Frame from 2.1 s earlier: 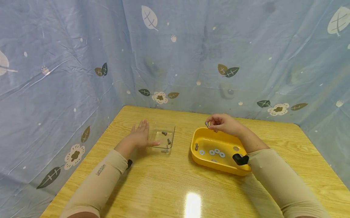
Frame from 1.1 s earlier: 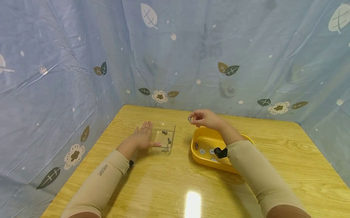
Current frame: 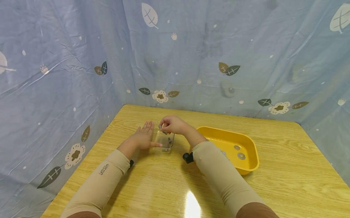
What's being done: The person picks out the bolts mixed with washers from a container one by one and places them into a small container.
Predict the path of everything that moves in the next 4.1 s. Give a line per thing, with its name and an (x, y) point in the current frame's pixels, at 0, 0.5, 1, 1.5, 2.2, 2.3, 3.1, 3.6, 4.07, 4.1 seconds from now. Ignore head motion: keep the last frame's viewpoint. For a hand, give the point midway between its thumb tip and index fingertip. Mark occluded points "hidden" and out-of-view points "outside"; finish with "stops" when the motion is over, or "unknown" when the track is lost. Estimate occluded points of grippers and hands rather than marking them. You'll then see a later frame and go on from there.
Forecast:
small metal bolt: (160, 127) (164, 146) (164, 146) (164, 146) (164, 146) (164, 146) hidden hidden hidden hidden
right hand: (161, 129) (161, 130) (166, 124) (187, 119) (207, 123) (207, 124) (209, 126) (206, 129) (202, 137) (202, 138)

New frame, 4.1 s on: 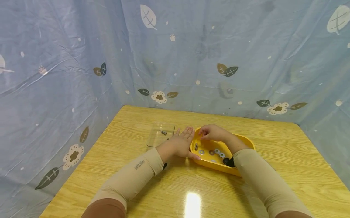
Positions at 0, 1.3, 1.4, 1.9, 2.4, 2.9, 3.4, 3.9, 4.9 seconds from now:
small metal bolt: (196, 147) (197, 143) (197, 142) (197, 142) (199, 143) (200, 142) (204, 135) (208, 129) (211, 127)
right hand: (201, 139) (199, 145) (200, 144) (199, 145) (200, 145) (202, 143) (205, 136) (209, 131) (212, 129)

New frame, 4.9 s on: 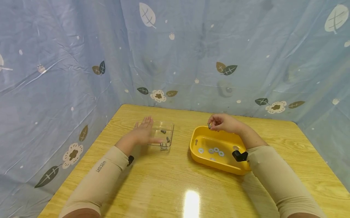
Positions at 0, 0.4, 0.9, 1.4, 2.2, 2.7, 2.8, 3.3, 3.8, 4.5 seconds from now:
small metal bolt: (209, 126) (208, 124) (195, 119) (175, 119) (163, 129) (166, 130) (167, 131) (170, 132) stops
right hand: (211, 128) (209, 125) (196, 120) (175, 120) (163, 129) (163, 128) (163, 128) (180, 122) (200, 120) (209, 125)

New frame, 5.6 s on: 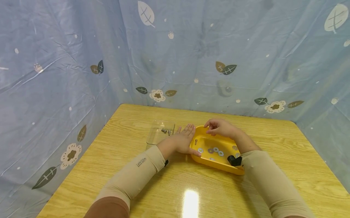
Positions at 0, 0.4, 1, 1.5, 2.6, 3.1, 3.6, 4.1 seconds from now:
small metal bolt: (196, 142) (196, 142) (196, 142) (197, 141) (202, 131) (205, 125) (196, 121) (172, 122)
right hand: (206, 130) (201, 136) (198, 143) (197, 144) (202, 134) (205, 127) (197, 125) (173, 124)

